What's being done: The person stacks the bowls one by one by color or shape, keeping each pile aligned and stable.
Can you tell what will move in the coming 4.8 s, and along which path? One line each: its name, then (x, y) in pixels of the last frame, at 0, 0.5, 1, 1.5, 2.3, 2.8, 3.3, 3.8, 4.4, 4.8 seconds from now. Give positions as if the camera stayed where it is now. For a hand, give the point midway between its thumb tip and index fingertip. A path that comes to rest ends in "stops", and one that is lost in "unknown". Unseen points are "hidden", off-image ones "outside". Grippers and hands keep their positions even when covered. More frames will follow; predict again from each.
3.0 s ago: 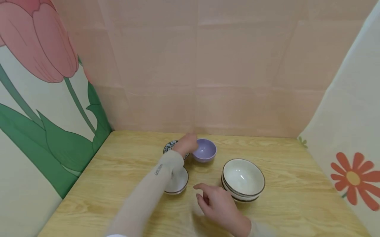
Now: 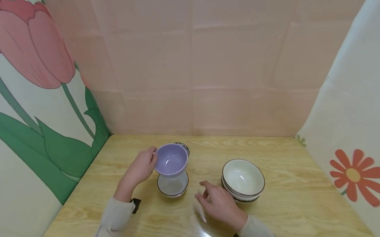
purple bowl: (171, 160) (168, 171) (171, 175) (172, 176) (176, 177) (181, 177) (187, 178) (191, 179) stops
small white bowl with brown rim: (173, 184) (173, 184) (173, 184) (173, 184) (177, 195) (181, 195) (188, 197) (191, 198) stops
left hand: (169, 153) (168, 164) (170, 168) (171, 170) (174, 169) (178, 169) (184, 172) (188, 174) stops
right hand: (207, 189) (206, 186) (207, 186) (207, 186) (207, 185) (206, 179) (209, 174) (213, 175) stops

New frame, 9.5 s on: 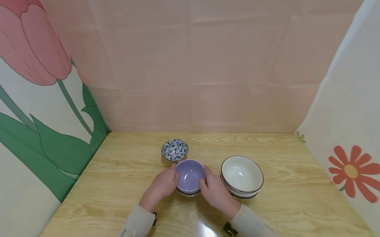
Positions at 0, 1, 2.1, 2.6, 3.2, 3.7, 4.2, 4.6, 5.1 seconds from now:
purple bowl: (191, 176) (186, 182) (194, 182) stops
leaf-patterned bowl: (175, 150) (175, 150) (176, 151) (175, 151) (174, 148) (178, 144) (184, 149) (186, 157) (187, 166)
left hand: (187, 171) (186, 162) (174, 151) (175, 152) (174, 149) (178, 146) (182, 149) (184, 153) (185, 160)

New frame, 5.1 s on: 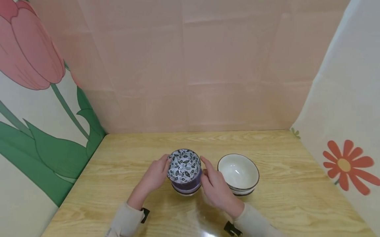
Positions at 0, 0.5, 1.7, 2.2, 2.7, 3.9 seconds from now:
leaf-patterned bowl: (183, 166) (186, 169) (187, 173) stops
left hand: (182, 159) (184, 162) (184, 167) stops

